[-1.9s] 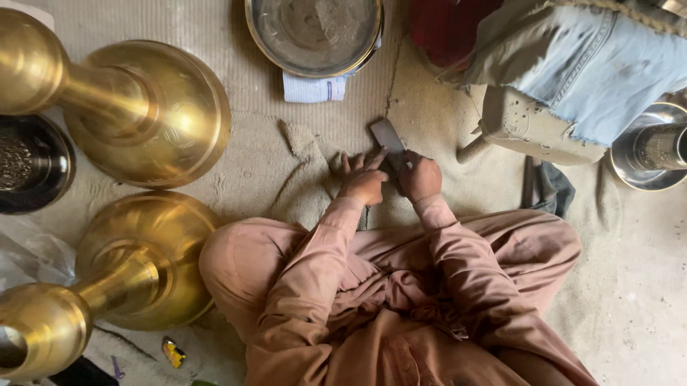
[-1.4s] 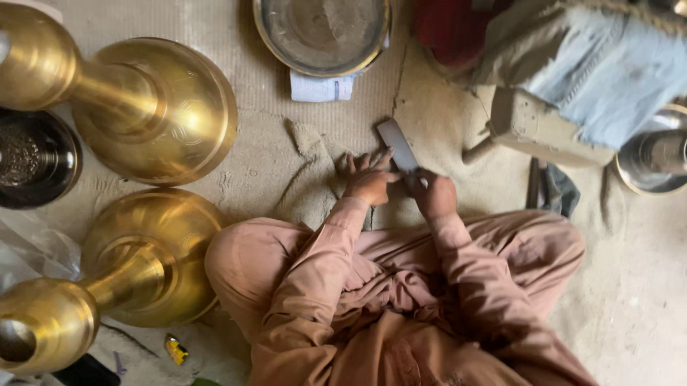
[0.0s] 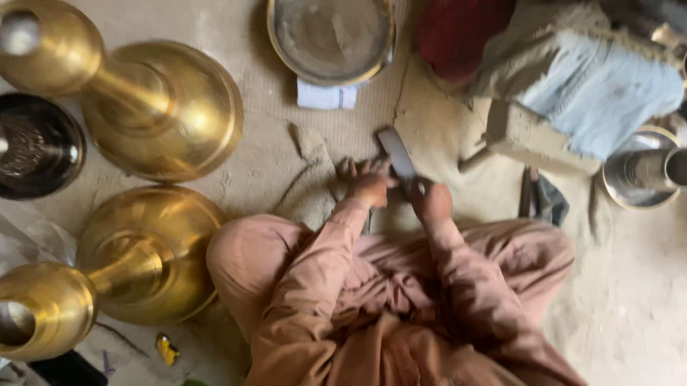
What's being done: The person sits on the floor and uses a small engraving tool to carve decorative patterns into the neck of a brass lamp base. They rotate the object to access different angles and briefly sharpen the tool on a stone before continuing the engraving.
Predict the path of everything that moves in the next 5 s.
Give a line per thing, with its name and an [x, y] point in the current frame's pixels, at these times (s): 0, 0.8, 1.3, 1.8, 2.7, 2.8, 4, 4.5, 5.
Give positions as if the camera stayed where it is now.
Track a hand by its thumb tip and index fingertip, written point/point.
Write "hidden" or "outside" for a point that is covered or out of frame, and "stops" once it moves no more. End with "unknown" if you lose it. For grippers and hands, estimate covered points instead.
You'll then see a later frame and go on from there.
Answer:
small engraving tool with red band: [420, 188] [415, 172] [420, 187] [419, 181] [417, 181] [421, 190] [420, 187] [421, 189] [417, 175]

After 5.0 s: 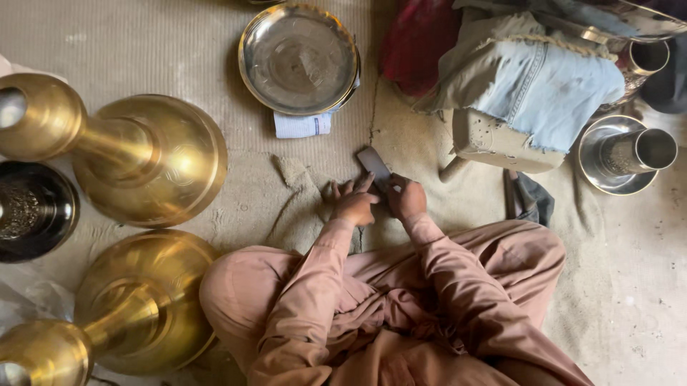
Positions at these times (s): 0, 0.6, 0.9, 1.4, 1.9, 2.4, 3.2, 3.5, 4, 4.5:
small engraving tool with red band: [396, 189] [401, 198] [404, 202] [394, 186] [403, 202] [395, 190] [400, 197] [396, 191] [399, 197] [401, 197]

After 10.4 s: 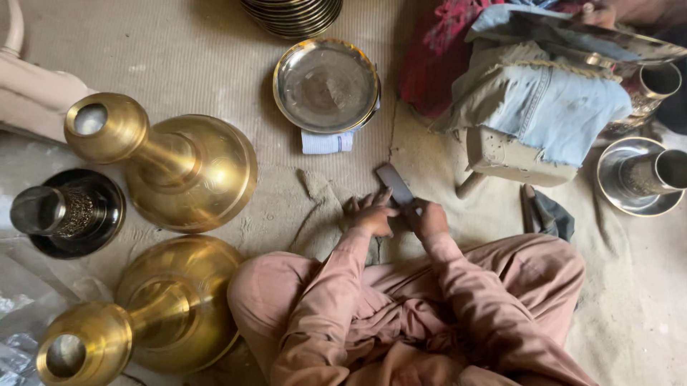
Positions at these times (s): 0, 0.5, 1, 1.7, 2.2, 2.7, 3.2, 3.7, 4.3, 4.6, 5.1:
brass lamp base: [159, 312] [159, 312] [159, 312] [159, 312] [159, 312] [159, 312] [159, 312] [159, 312] [159, 312] [155, 315] [158, 340]
small engraving tool with red band: [418, 211] [424, 208] [419, 214] [417, 215] [409, 200] [418, 214] [414, 205] [427, 208] [443, 212] [430, 235] [326, 320]
flat gray sharpening stone: [397, 189] [397, 189] [397, 189] [397, 189] [397, 189] [397, 189] [397, 189] [395, 191] [434, 202] [450, 218] [450, 218]
left hand: [395, 240]/[405, 213] [391, 237]/[411, 206] [394, 239]/[409, 209] [392, 239]/[406, 211] [394, 242]/[404, 213] [394, 241]/[405, 211] [394, 239]/[405, 208] [372, 222]/[389, 199] [230, 301]/[224, 306] [58, 315]/[31, 313] outside
right hand: [397, 196]/[402, 195] [404, 197]/[409, 190] [400, 200]/[407, 200] [393, 194]/[398, 194] [395, 194]/[395, 190] [394, 195]/[398, 195] [395, 198]/[401, 195] [384, 207]/[406, 189] [436, 211]/[440, 203] [417, 234]/[423, 228] [312, 326]/[302, 315]

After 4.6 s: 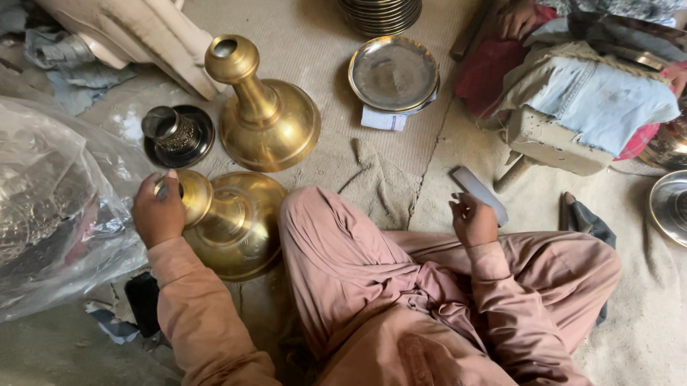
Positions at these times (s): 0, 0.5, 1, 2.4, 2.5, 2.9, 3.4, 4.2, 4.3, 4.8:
brass lamp base: [220, 218] [224, 223] [246, 246] [418, 219] [414, 225] [405, 222] [397, 222] [404, 230] stops
small engraving tool with red band: [462, 204] [357, 231] [290, 273] [482, 299] [471, 301] [470, 272] [484, 268] [445, 260] stops
left hand: [172, 172]/[155, 167] [223, 237]/[203, 221] [162, 254]/[154, 253] [413, 145]/[400, 147] [413, 151]/[400, 152] [391, 150]/[377, 155] [368, 151]/[355, 161] [375, 160]/[358, 170] stops
right hand: [450, 201]/[456, 198] [344, 232]/[339, 222] [291, 276]/[283, 267] [495, 295]/[478, 291] [481, 294]/[465, 292] [465, 280]/[469, 265] [464, 266]/[463, 256] [435, 258]/[439, 246] stops

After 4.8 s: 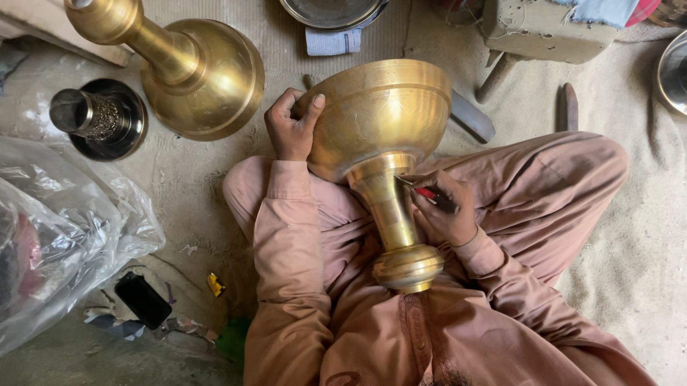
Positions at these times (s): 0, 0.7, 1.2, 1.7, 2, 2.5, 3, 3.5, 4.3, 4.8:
small engraving tool with red band: [428, 194] [431, 192] [433, 195] [438, 200] [440, 206] [446, 224] [450, 237] [456, 250] [457, 241] [453, 239]
left hand: [322, 95]/[308, 111] [324, 95]/[310, 110] [326, 96]/[311, 110] [326, 98]/[312, 112] [326, 98]/[312, 110] [326, 98]/[311, 113] [327, 97]/[312, 110] [294, 125]/[291, 118] [375, 77]/[354, 65] [356, 74]/[338, 68]
right hand: [412, 192]/[416, 185] [414, 193]/[421, 188] [417, 199]/[425, 193] [415, 207]/[426, 199] [423, 213]/[429, 208] [427, 232]/[433, 226] [433, 247]/[436, 239] [432, 255]/[442, 254] [445, 240]/[450, 238] [440, 242]/[446, 239]

